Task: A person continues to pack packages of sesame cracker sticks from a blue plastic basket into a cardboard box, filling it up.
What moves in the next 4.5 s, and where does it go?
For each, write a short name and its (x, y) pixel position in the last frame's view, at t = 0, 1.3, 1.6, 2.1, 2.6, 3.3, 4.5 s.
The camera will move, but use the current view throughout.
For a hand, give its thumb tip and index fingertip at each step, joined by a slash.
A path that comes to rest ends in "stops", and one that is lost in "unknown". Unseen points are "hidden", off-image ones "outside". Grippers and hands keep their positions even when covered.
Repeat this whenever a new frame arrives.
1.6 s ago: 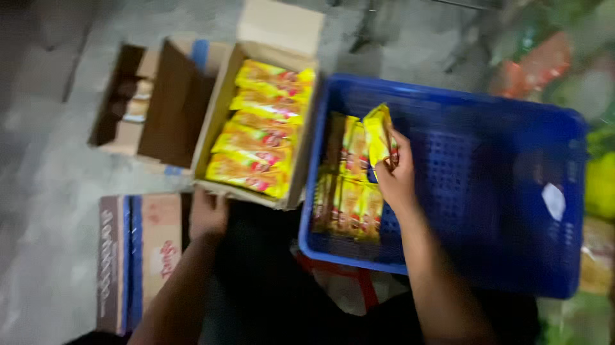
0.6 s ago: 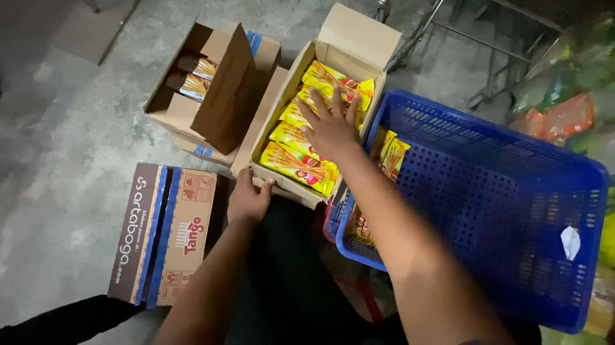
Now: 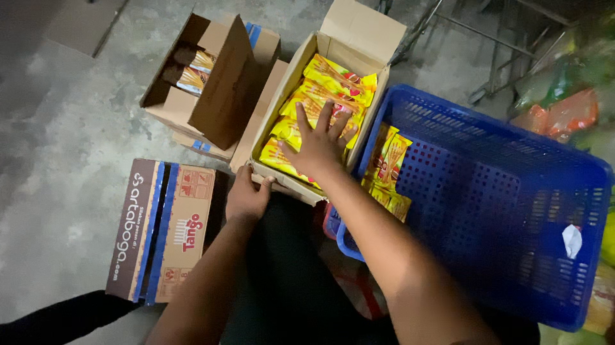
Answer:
yellow cracker stick packet: (396, 205) (396, 205) (400, 221) (417, 217) (427, 202) (290, 160) (294, 162)
left hand: (271, 181)/(256, 177) (265, 180)/(259, 165) (275, 179)/(267, 165) (273, 176)/(265, 163) (268, 175)/(258, 164) (276, 178)/(255, 162) (278, 182)/(254, 168)
right hand: (282, 147)/(302, 109) (385, 222)/(392, 222) (375, 233)/(400, 203) (405, 228)/(404, 202) (424, 208)/(420, 193) (300, 176)/(277, 156) (362, 159)/(348, 157)

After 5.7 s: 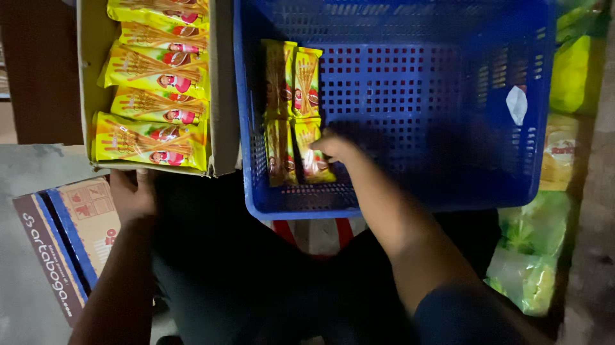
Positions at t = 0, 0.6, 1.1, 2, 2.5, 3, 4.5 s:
yellow cracker stick packet: (311, 149) (333, 132) (296, 98) (140, 107) (141, 98) stops
yellow cracker stick packet: (307, 83) (307, 83) (307, 83) (307, 83) (307, 83) (307, 83) (323, 95)
left hand: (144, 169)/(133, 154) (147, 168)/(131, 155) (156, 166)/(135, 157) (150, 163)/(128, 153) (152, 163)/(127, 153) (157, 166)/(139, 162) (141, 164)/(129, 146)
right hand: (308, 150)/(313, 144) (331, 146)/(331, 107) (298, 101)/(292, 76) (117, 129)/(88, 100) (116, 143)/(98, 90) (164, 145)/(140, 135) (329, 117)/(327, 91)

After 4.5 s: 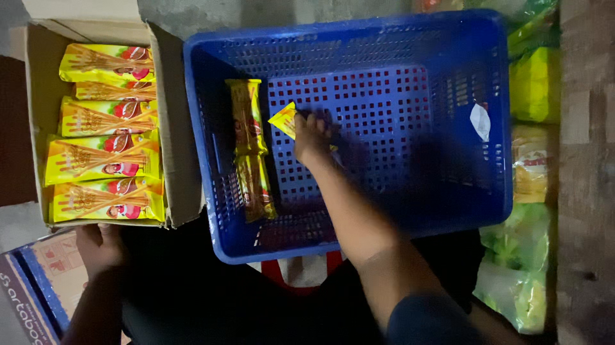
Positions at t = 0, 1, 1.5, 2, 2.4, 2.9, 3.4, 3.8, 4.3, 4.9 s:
yellow cracker stick packet: (296, 127) (104, 92) (114, 87) (110, 89) stops
yellow cracker stick packet: (261, 185) (261, 185) (261, 185) (261, 185) (261, 185) (261, 185) (261, 185) (265, 181) (289, 164) (287, 135)
left hand: (107, 223)/(97, 204) (125, 216)/(110, 216) (115, 219)/(104, 217) (116, 217)/(105, 214) (118, 218)/(109, 219) (121, 221)/(106, 218) (113, 220)/(92, 207) (103, 219)/(100, 211) (104, 222)/(99, 211) (112, 219)/(89, 207)
right hand: (302, 148)/(298, 124) (117, 124)/(55, 99) (101, 119)/(58, 85) (41, 147)/(42, 97) (25, 151)/(38, 95) (127, 152)/(111, 162) (267, 180)/(271, 177) (262, 175)/(270, 173) (285, 175)/(295, 137) (286, 140)/(292, 103)

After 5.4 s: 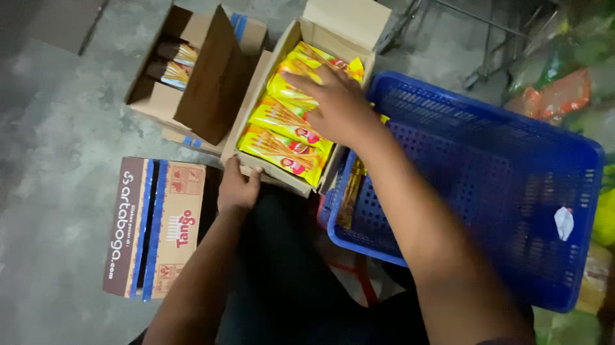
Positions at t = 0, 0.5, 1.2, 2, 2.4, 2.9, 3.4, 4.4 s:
yellow cracker stick packet: (312, 84) (303, 82) (322, 48) (325, 58) (325, 58) (325, 58) (325, 58) hidden
right hand: (315, 120)/(285, 84) (280, 114)/(269, 89) (315, 62)/(292, 38) (291, 91)/(304, 55) (289, 101)/(307, 74) (269, 126)/(274, 99) (291, 99)/(309, 73) (350, 201)/(356, 199)

